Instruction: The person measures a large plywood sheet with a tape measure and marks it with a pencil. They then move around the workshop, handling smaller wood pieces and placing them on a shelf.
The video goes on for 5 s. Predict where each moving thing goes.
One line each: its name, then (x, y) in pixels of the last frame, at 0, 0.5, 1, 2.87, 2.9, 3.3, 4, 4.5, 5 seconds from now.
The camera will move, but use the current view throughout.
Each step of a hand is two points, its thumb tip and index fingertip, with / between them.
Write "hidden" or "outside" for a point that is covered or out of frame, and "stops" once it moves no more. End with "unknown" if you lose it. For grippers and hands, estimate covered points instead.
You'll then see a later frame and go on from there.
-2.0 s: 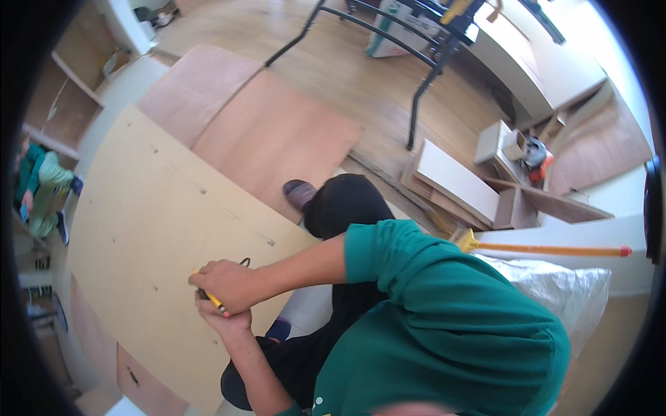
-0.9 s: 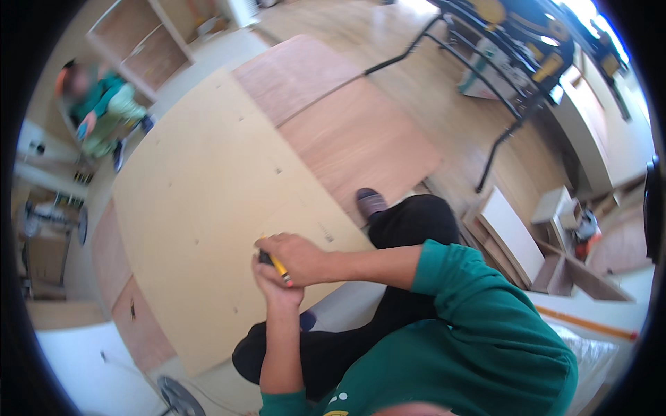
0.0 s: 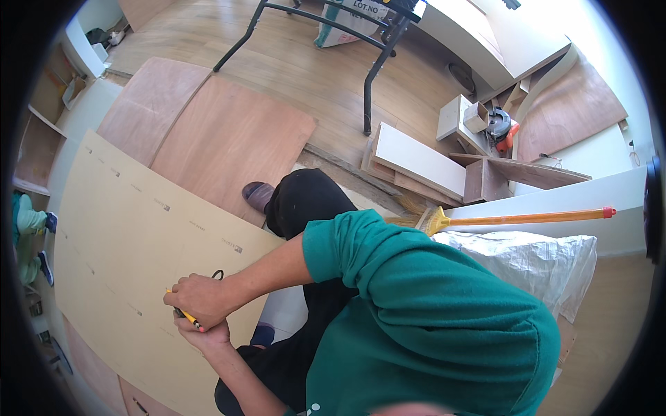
yellow pencil: (187, 315) (195, 311) (199, 310) (198, 302) (198, 302) (189, 300) (198, 303) (183, 286) (251, 299)
black tape measure: (179, 311) (183, 308) (187, 306) (194, 298) (194, 298) (184, 298) (192, 298) (199, 305) (287, 379)
left hand: (178, 308)/(181, 292) (177, 307)/(185, 286) (179, 309)/(186, 287) (182, 308)/(191, 285) (182, 308)/(190, 285) (170, 305)/(179, 281) (172, 299)/(183, 279) (184, 303)/(195, 288) (264, 357)/(279, 353)
right hand: (197, 322)/(183, 304) (188, 322)/(177, 299) (199, 315)/(175, 298) (193, 324)/(174, 295) (193, 323)/(174, 296) (185, 321)/(166, 293) (193, 324)/(172, 293) (171, 295)/(169, 274) (248, 303)/(231, 293)

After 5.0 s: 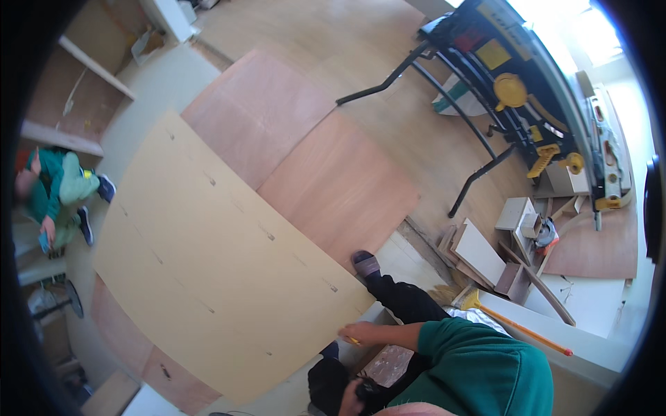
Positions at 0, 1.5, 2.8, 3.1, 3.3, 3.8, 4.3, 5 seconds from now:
yellow pencil: (353, 340) (532, 60) (536, 82) (546, 64) outside (389, 8) outside outside
black tape measure: (366, 392) hidden hidden outside outside outside outside outside
left hand: (355, 378)/(363, 375) (314, 359)/(304, 357) (194, 20)/(189, 32) outside outside outside outside outside
right hand: (350, 342)/(338, 333) (522, 51)/(532, 43) (530, 76)/(541, 79) (540, 55)/(549, 63) outside (387, 3)/(382, 11) outside outside

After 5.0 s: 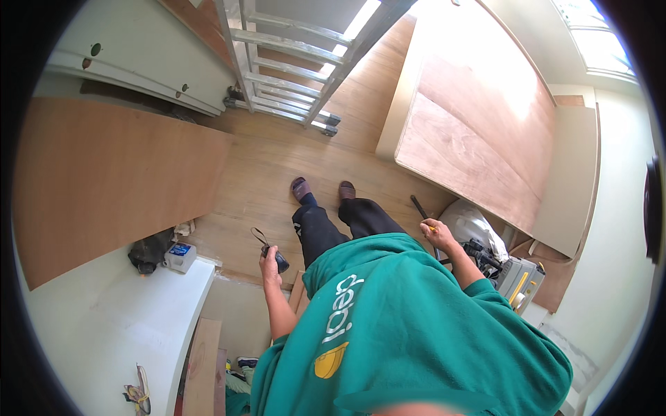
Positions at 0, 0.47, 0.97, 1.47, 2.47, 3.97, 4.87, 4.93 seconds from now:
yellow pencil: (431, 229) (424, 226) (430, 204) (440, 215) hidden hidden hidden hidden
black tape measure: (277, 259) (291, 258) (319, 236) (416, 204) (438, 186) hidden (417, 220) (421, 230)
left hand: (275, 247)/(276, 249) (295, 254)/(300, 260) (330, 226)/(321, 228) (422, 200)/(410, 200) (444, 186)/(430, 185) (364, 155)/(358, 152) (409, 232)/(406, 224) (413, 241)/(411, 233)
right hand: (422, 226)/(422, 226) (418, 222)/(418, 219) (429, 200)/(429, 197) (441, 209)/(435, 211) (439, 205)/(434, 206) (383, 264)/(378, 264) (341, 301)/(336, 298) (337, 303)/(333, 300)

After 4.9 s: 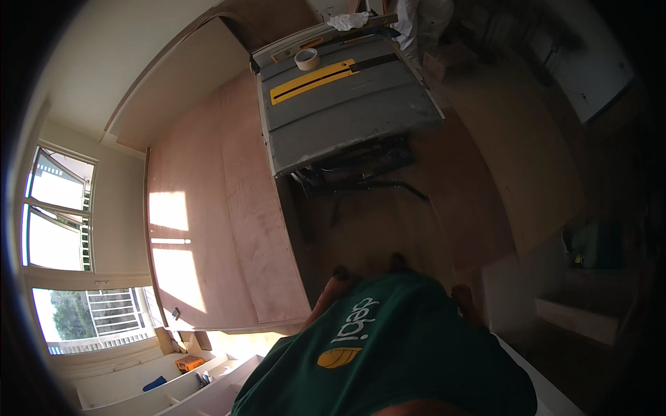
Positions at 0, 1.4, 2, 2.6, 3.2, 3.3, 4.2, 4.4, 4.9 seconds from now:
black tape measure: (341, 274) hidden hidden hidden hidden hidden hidden hidden (521, 188)
left hand: (355, 279)/(351, 276) (290, 291)/(294, 292) (351, 215)/(351, 216) (390, 138)/(389, 137) (439, 110)/(432, 95) (436, 112)/(428, 96) (432, 119)/(428, 114) (436, 116)/(433, 112) (452, 151)/(446, 140)
right hand: (454, 287)/(454, 287) (447, 247)/(445, 251) (433, 251)/(432, 260) (437, 282)/(426, 288) (453, 285)/(443, 292) (478, 272)/(467, 279) (527, 223)/(526, 233) (536, 204)/(538, 211) (509, 182)/(513, 186)

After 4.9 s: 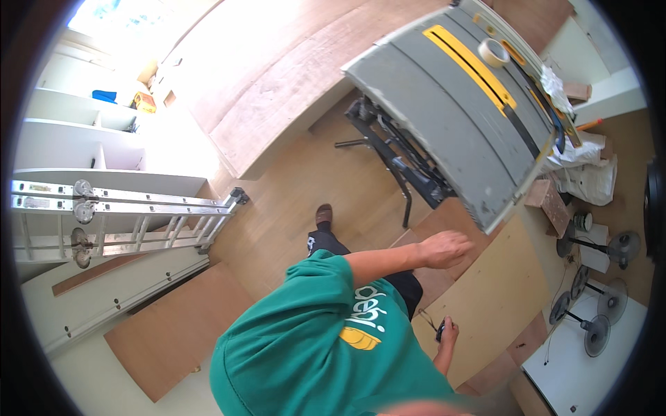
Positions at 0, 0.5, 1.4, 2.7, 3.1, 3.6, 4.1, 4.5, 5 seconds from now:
yellow pencil: hidden hidden (438, 101) hidden hidden hidden hidden (420, 90) hidden
black tape measure: (442, 331) (449, 276) (434, 100) (458, 109) (459, 109) (457, 106) (444, 102) (415, 84) (364, 251)
left hand: (456, 253)/(465, 242) (286, 190)/(283, 186) (270, 97)/(259, 95) (254, 121)/(235, 120) (257, 129)/(238, 126) (282, 158)/(275, 162) (276, 151)/(277, 156) (272, 174)/(271, 177) (263, 193)/(262, 194)
right hand: (445, 316)/(443, 321) (386, 299)/(397, 299) (424, 95)/(446, 96) (446, 101)/(471, 110) (446, 99)/(471, 108) (444, 98)/(468, 108) (430, 93)/(456, 103) (402, 78)/(426, 81) (360, 246)/(370, 252)

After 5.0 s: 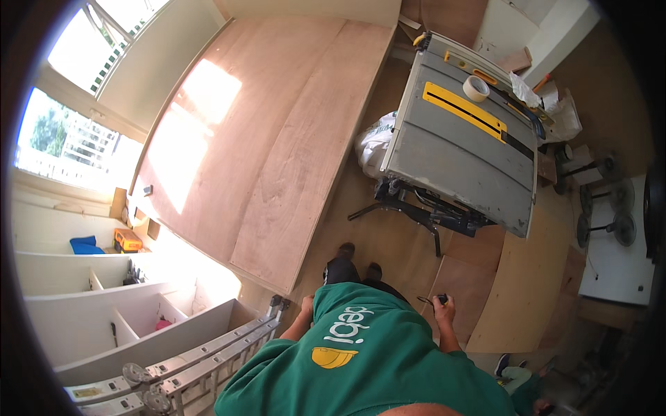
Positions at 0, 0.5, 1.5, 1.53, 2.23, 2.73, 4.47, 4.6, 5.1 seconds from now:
black tape measure: (441, 300) (423, 325) (388, 366) (390, 366) (454, 350) (492, 335) hidden hidden hidden
left hand: (319, 297)/(316, 297) (361, 207)/(356, 206) (470, 180)/(470, 167) (469, 179)/(469, 166) (464, 178)/(463, 167) (518, 204)/(513, 196) unknown
right hand: (436, 298)/(444, 297) (394, 349)/(395, 352) (403, 361)/(391, 360) (404, 360)/(392, 360) (460, 334)/(446, 340) (504, 326)/(489, 332) (522, 325)/(510, 328) (520, 327)/(507, 331) (518, 332)/(505, 335)

